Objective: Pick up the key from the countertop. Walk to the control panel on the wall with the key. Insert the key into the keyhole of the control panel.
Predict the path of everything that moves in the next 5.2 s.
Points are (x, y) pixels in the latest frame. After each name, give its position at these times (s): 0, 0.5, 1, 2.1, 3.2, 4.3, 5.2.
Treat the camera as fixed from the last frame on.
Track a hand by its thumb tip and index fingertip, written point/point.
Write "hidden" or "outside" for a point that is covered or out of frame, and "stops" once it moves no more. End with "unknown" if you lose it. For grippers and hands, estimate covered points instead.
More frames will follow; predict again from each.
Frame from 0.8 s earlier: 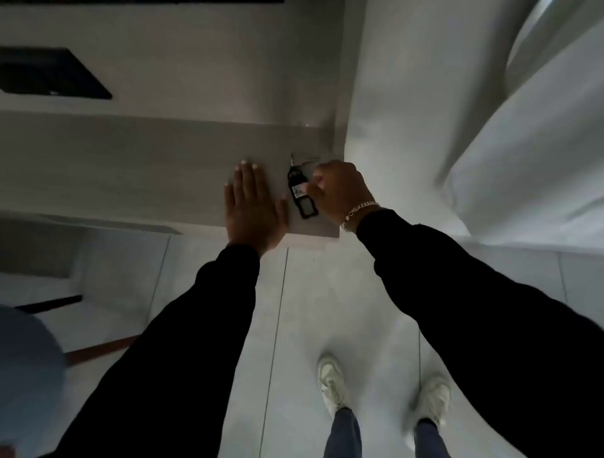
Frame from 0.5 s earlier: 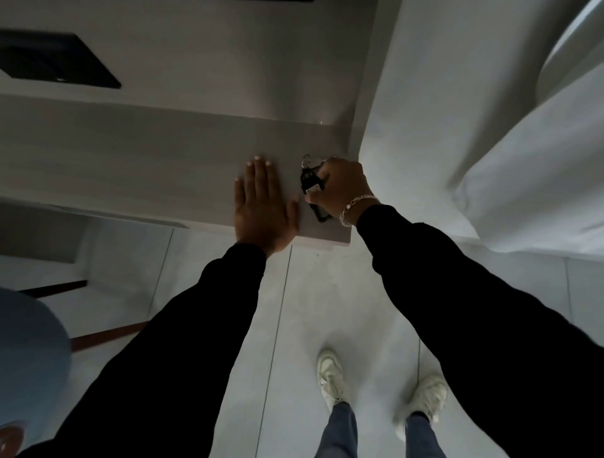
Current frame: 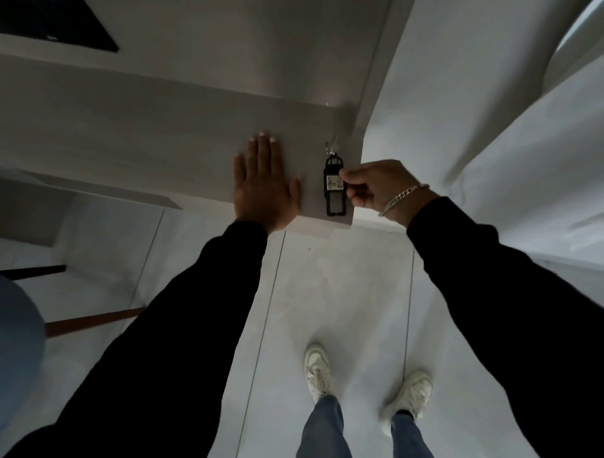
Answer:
key with black tagged fob: (334, 183) (475, 211) outside outside hidden hidden hidden
left hand: (296, 176)/(269, 142) (430, 199)/(410, 147) outside unknown
right hand: (338, 176)/(341, 179) (500, 210)/(506, 212) outside unknown

